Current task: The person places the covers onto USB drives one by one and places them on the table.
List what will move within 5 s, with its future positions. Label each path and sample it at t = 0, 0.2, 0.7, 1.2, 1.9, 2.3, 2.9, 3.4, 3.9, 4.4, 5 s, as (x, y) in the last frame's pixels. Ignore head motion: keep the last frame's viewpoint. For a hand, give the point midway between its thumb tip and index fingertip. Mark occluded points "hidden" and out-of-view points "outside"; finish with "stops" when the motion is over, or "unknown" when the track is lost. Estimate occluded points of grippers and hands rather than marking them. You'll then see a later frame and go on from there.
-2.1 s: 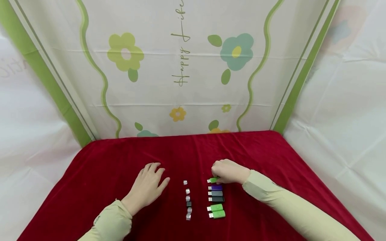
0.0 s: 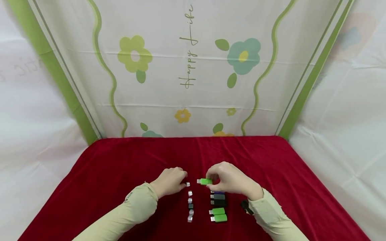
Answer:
clear USB cap: (188, 184) (188, 184) hidden hidden (186, 177) (187, 174) (190, 178) (191, 179) stops
left hand: (184, 184) (185, 185) (187, 187) (188, 187) (185, 180) (189, 178) (191, 183) (192, 185) stops

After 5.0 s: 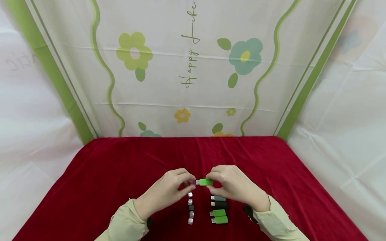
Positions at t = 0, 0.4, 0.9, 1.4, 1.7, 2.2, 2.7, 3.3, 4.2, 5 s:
left hand: (194, 190) (195, 190) (195, 188) (195, 188) (196, 189) (196, 190) (195, 190) (195, 192) (190, 191) (187, 194)

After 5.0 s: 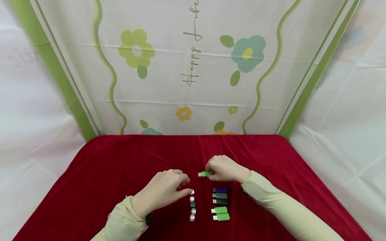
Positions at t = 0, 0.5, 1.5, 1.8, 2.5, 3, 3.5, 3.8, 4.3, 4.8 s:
left hand: (189, 191) (189, 192) (185, 197) (184, 198) (183, 199) (183, 199) (182, 200) stops
right hand: (210, 177) (208, 178) (221, 190) (223, 193) (221, 195) (222, 193) (227, 193) (227, 192) (223, 191) (220, 192)

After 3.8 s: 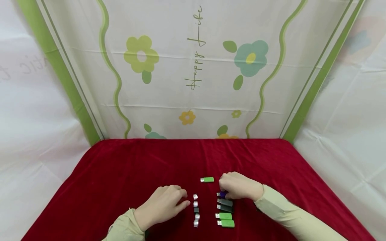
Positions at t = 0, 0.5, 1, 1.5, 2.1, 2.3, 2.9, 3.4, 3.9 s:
left hand: (186, 204) (187, 205) (187, 207) (183, 201) (193, 198) (194, 200) (194, 201) (194, 200) (195, 196)
right hand: (230, 196) (227, 195) (223, 196) stops

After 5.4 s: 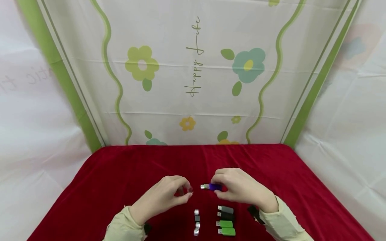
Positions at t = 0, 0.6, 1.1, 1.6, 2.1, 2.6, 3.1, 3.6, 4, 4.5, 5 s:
purple USB drive: (213, 187) (211, 190) (210, 190) (206, 193) stops
clear USB cap: (190, 189) (193, 192) (193, 192) (194, 193) (196, 195) (197, 192) (196, 191) (197, 193) stops
right hand: (216, 192) (214, 195) (210, 194) (207, 197) (208, 198) (207, 195) stops

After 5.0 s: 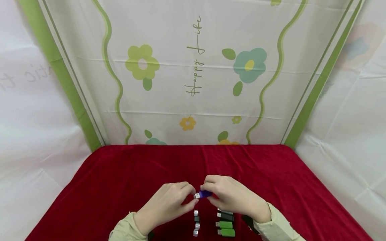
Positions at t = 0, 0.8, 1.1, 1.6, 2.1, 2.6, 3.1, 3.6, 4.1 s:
purple USB drive: (204, 194) (204, 195) (204, 195) (203, 195) (202, 195) (202, 196) (201, 195) (207, 186) (205, 190)
clear USB cap: (197, 195) (197, 196) (197, 196) (196, 196) (196, 196) (195, 197) (196, 195) (201, 187) (201, 190)

